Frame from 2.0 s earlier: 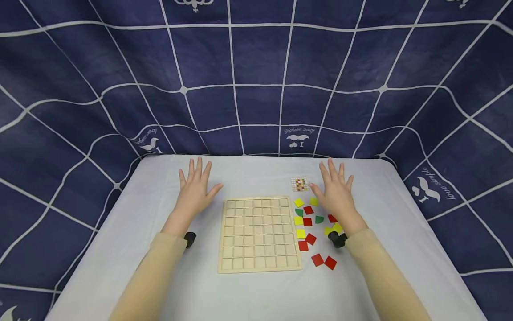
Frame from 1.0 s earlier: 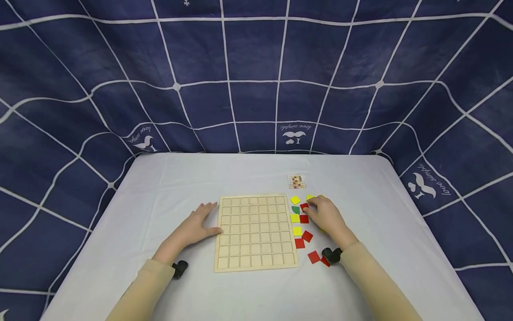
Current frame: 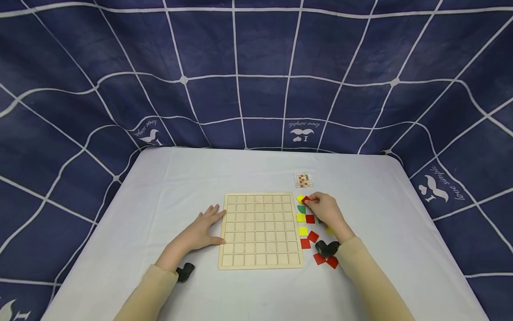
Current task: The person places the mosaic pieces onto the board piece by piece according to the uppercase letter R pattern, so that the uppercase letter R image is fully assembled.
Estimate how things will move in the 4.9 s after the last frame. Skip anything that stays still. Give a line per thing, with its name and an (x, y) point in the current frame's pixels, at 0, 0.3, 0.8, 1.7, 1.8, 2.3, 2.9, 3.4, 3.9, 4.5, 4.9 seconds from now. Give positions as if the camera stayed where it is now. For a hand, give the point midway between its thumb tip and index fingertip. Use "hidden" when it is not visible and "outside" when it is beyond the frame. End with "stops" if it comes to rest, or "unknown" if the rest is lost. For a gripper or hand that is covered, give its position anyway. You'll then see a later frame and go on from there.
red square tile: (305, 200) (273, 197) (252, 205) stops
yellow square tile: (301, 198) (301, 198) (301, 198) (301, 198) (301, 198) (300, 199) (298, 197) (266, 203) (259, 207) stops
right hand: (304, 204) (272, 197) (250, 205) (256, 198) (265, 195) (299, 199) (294, 200) (263, 203) (257, 208) (280, 196) (311, 198)

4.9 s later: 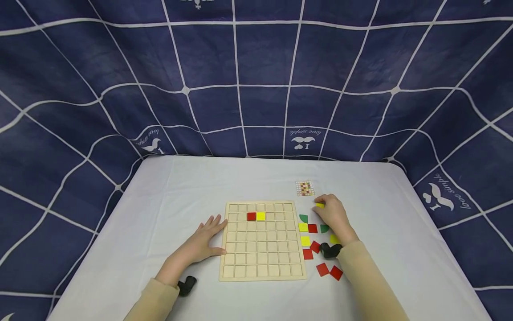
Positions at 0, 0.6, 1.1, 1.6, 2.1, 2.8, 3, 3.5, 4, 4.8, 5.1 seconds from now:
yellow square tile: (320, 205) (312, 205) (275, 215) stops
green quarter-circle tile: (324, 228) (324, 228) (324, 228) (324, 228) (324, 228) (324, 228) (324, 226) (323, 226) (296, 212) (284, 212) (285, 213)
right hand: (313, 206) (308, 210) (274, 215) (268, 215) (272, 213) (320, 223) (320, 228) (318, 230) (294, 214) (281, 211) (281, 210)

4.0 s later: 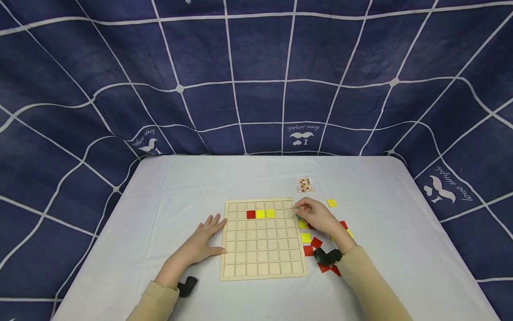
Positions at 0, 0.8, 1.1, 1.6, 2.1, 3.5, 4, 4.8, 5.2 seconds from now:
green quarter-circle tile: (295, 210) (283, 210) (284, 210) (285, 207) (280, 213) stops
red square tile: (311, 226) (311, 226) (311, 226) (311, 226) (311, 226) (311, 226) (312, 222) (305, 212) (286, 217)
right hand: (293, 212) (280, 209) (280, 208) (280, 209) (276, 211) (304, 204) (309, 222) (302, 216) (283, 219)

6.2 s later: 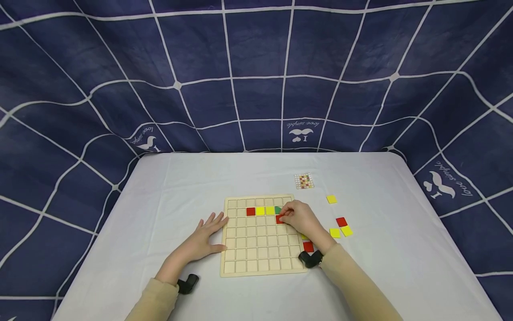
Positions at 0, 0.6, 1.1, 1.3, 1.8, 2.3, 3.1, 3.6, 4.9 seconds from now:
green quarter-circle tile: (303, 211) (303, 211) (303, 210) (303, 210) (299, 207) (283, 223) (279, 230) stops
right hand: (278, 220) (303, 205) (301, 211) (301, 212) (297, 212) (280, 223) (277, 231) (274, 235) (302, 217)

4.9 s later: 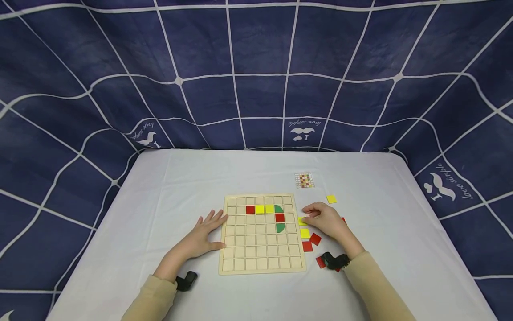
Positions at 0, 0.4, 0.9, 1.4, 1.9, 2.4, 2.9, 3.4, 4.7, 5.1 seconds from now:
yellow square tile: (302, 220) (302, 220) (302, 219) (272, 226) stops
yellow square tile: (305, 234) (305, 234) (305, 234) (305, 234) (305, 234) (305, 234) (305, 234) (304, 233) (285, 219) (266, 222)
right hand: (302, 216) (301, 223) (301, 221) (272, 226) (269, 229) (268, 230) (296, 220) (306, 234) (283, 222) (263, 224)

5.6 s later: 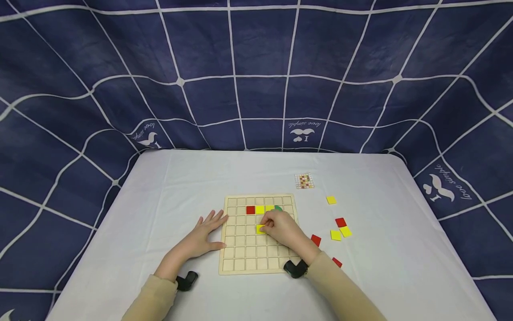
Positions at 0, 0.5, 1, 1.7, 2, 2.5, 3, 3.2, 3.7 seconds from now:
red square tile: (316, 240) (316, 240) (316, 240) (316, 240) (317, 239) (292, 221) (257, 225) (252, 226) (251, 229)
right hand: (257, 231) (259, 230) (300, 226) (312, 246) (313, 246) (285, 226) (251, 228) (248, 228) (247, 231)

